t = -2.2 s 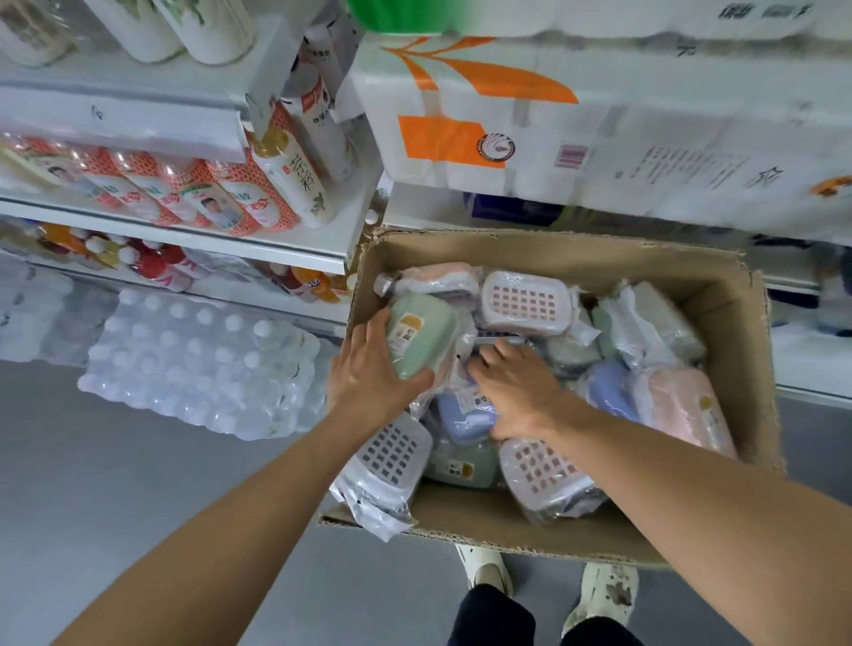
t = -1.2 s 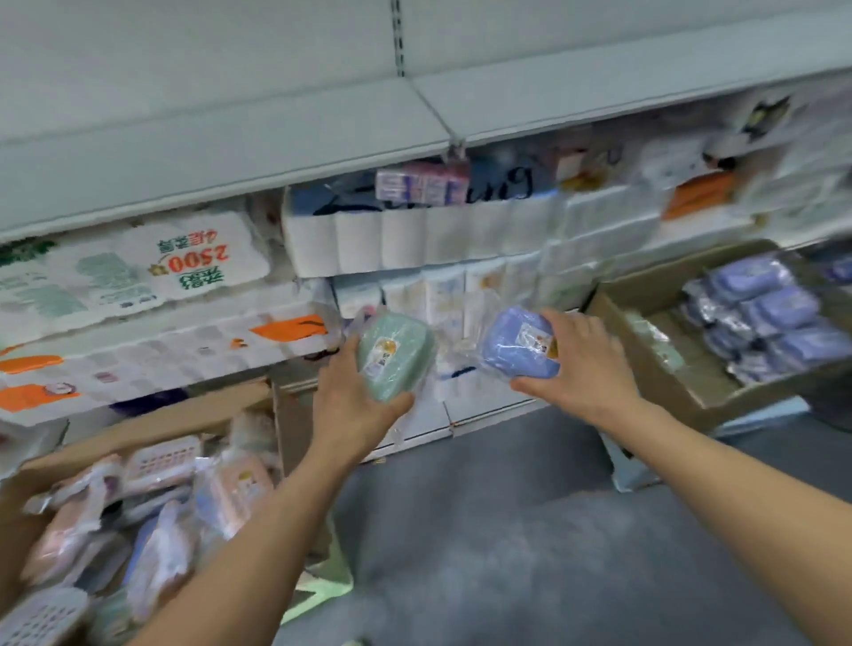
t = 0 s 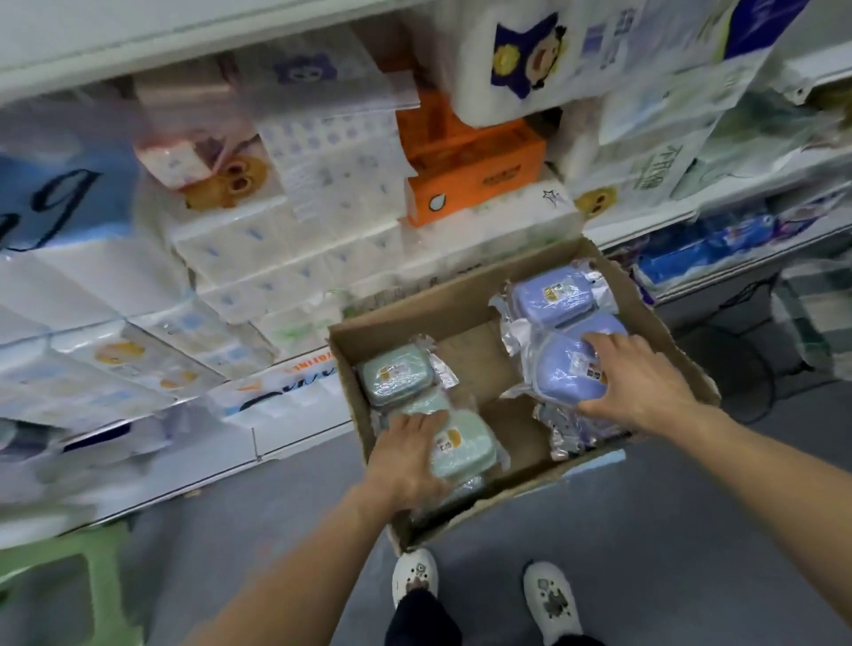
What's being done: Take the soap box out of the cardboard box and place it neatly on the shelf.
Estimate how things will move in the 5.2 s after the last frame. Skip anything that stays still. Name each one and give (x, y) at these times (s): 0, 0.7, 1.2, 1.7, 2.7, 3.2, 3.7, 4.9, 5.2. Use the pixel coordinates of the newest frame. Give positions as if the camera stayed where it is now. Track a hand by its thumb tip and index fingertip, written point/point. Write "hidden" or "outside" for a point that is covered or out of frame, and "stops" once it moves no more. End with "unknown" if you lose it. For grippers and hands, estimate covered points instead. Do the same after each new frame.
green soap box in plastic wrap: (459, 446) (427, 420) stops
blue soap box in plastic wrap: (570, 368) (603, 345) (593, 340) stops
left hand: (454, 481)/(444, 408) (444, 479)/(445, 426) (414, 477)/(385, 428) (403, 457)/(369, 409) outside outside outside outside outside
right hand: (573, 403)/(584, 339) (626, 383)/(621, 314) (642, 408)/(606, 367) (565, 398)/(548, 356) outside outside outside outside outside

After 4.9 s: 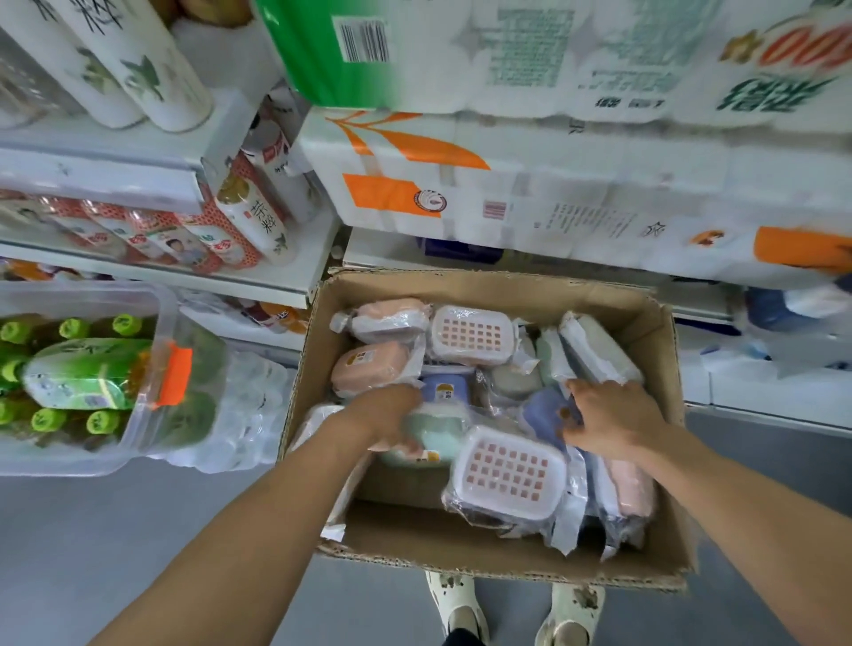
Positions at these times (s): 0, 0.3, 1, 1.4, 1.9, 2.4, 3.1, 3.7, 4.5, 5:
green soap box in plastic wrap: (429, 437) (440, 400) (565, 317) outside hidden outside outside outside outside outside
blue soap box in plastic wrap: (549, 416) (552, 426) (724, 347) outside hidden outside outside outside outside outside
left hand: (423, 451)/(421, 400) (443, 414)/(427, 375) (538, 302)/(514, 281) outside outside outside outside outside outside outside
right hand: (556, 415)/(572, 402) (545, 446)/(560, 396) (670, 339)/(721, 302) outside unknown

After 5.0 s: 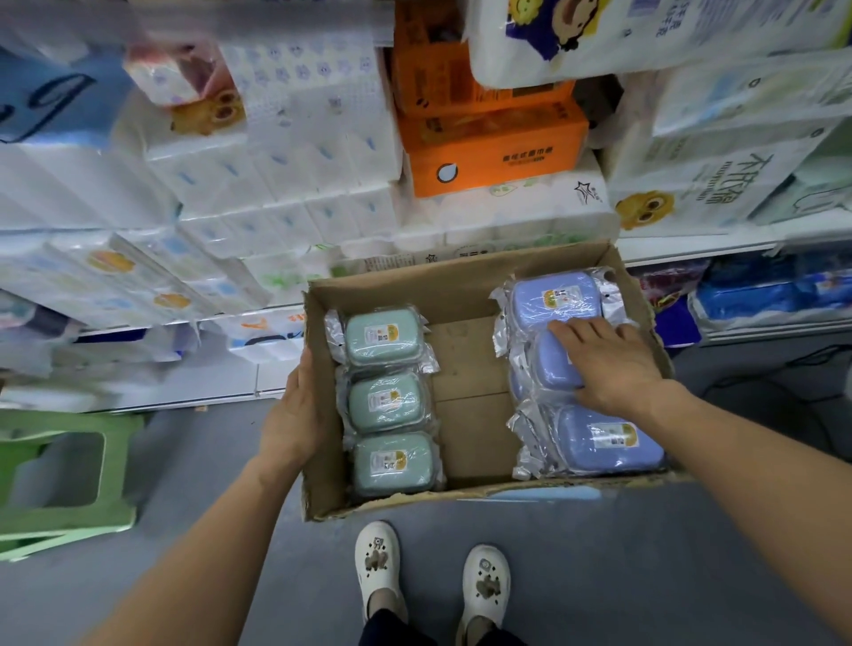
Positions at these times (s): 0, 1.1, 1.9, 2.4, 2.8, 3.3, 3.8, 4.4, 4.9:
left hand: (344, 398)/(313, 338) outside outside outside outside outside outside outside outside
right hand: (564, 389)/(553, 312) outside outside outside outside outside outside outside outside

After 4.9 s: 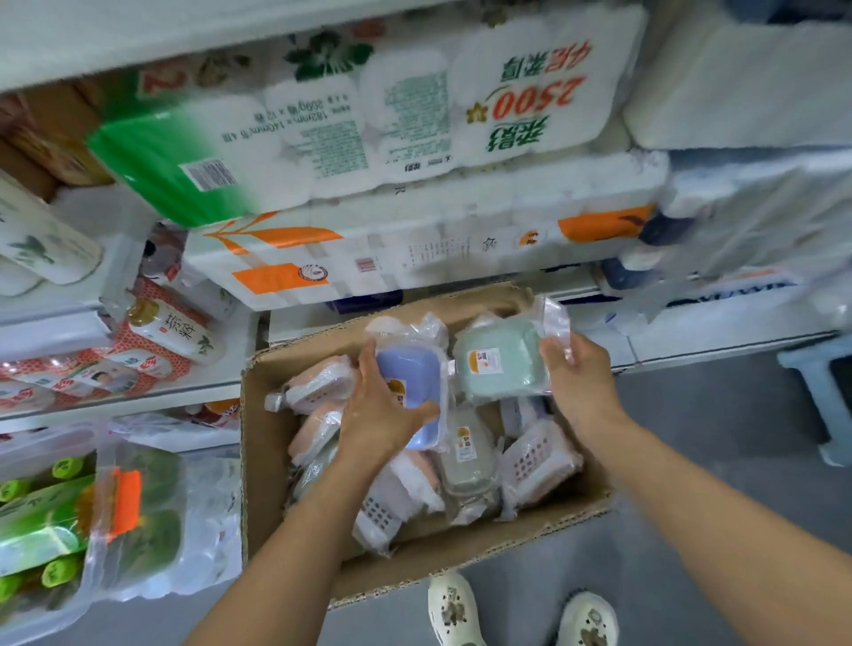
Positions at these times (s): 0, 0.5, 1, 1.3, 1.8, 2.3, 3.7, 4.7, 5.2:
blue soap box in plastic wrap: (409, 390) (820, 298) outside outside outside outside outside stops
green soap box in plastic wrap: (501, 360) outside outside outside outside outside stops
left hand: (435, 402)/(368, 332) outside/(790, 229) outside outside outside outside outside outside outside
right hand: (547, 341)/(534, 344) outside outside outside outside outside outside outside outside

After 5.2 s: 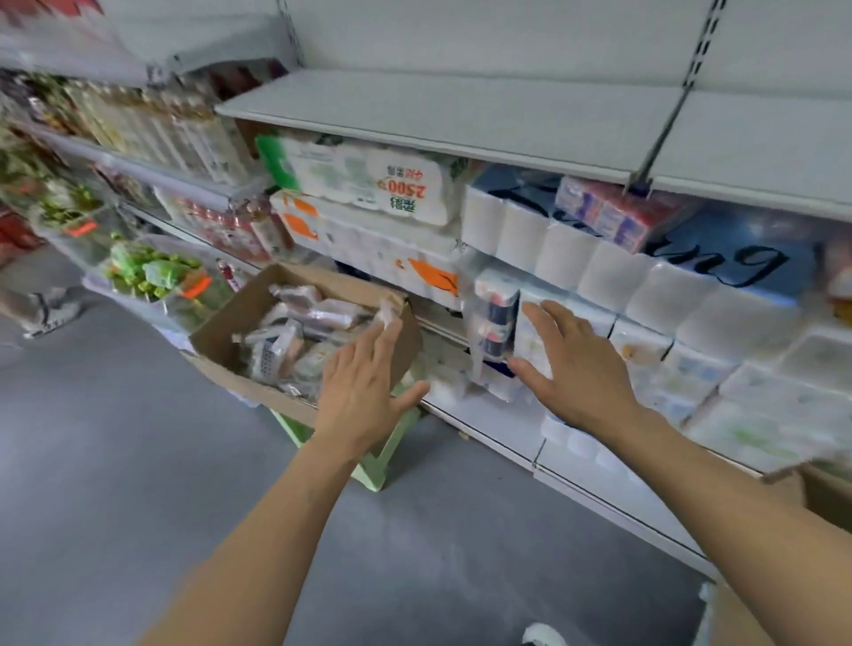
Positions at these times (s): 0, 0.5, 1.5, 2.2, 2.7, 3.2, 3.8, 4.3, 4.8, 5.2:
blue soap box with white slotted base: hidden hidden (372, 362) (347, 344) (338, 344) (334, 300) (467, 391) (768, 597) outside outside
blue soap box with white slotted base: hidden hidden (323, 335) (310, 327) (315, 336) (320, 300) (413, 341) (658, 453) outside outside
left hand: (426, 379)/(396, 319) (282, 316)/(270, 291) (312, 347)/(322, 338) (302, 325)/(312, 316) (302, 325)/(306, 329) (306, 289)/(306, 293) (417, 333)/(418, 327) (696, 463)/(676, 429) outside outside
right hand: (514, 355)/(527, 300) (366, 296)/(372, 271) (360, 364)/(388, 367) (339, 344)/(357, 355) (319, 335)/(345, 350) (322, 287)/(346, 296) (472, 367)/(482, 374) (791, 573)/(851, 633) outside outside

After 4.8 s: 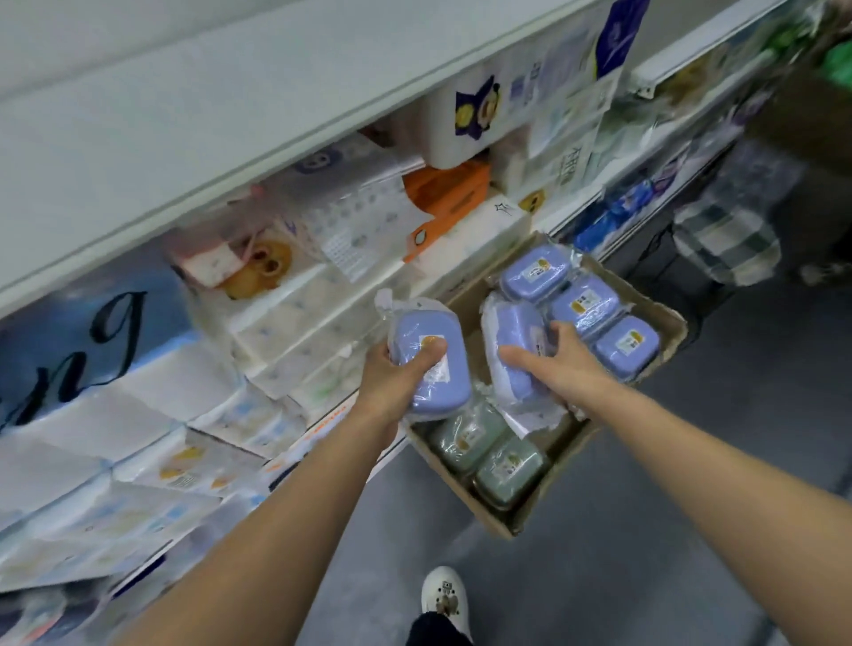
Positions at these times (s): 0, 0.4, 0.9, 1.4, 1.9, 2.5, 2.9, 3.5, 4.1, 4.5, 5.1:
blue soap box with white slotted base: (518, 350) (579, 333) (631, 338) (641, 334) (641, 334) (641, 334) (641, 334) hidden hidden hidden hidden
blue soap box with white slotted base: (431, 360) (462, 340) (541, 357) (553, 295) (586, 296) (594, 288) (594, 288) hidden hidden hidden hidden
left hand: (442, 343)/(425, 341) (476, 314)/(452, 323) (553, 330)/(526, 352) (566, 293)/(551, 299) (516, 376)/(480, 382) (516, 423)/(453, 423) (372, 565)/(263, 582) outside outside outside outside
right hand: (503, 346)/(549, 315) (594, 361)/(566, 304) (650, 353)/(602, 313) (596, 307)/(562, 270) (620, 303)/(575, 267) (575, 318)/(543, 285) (462, 433)/(419, 388) outside outside outside outside

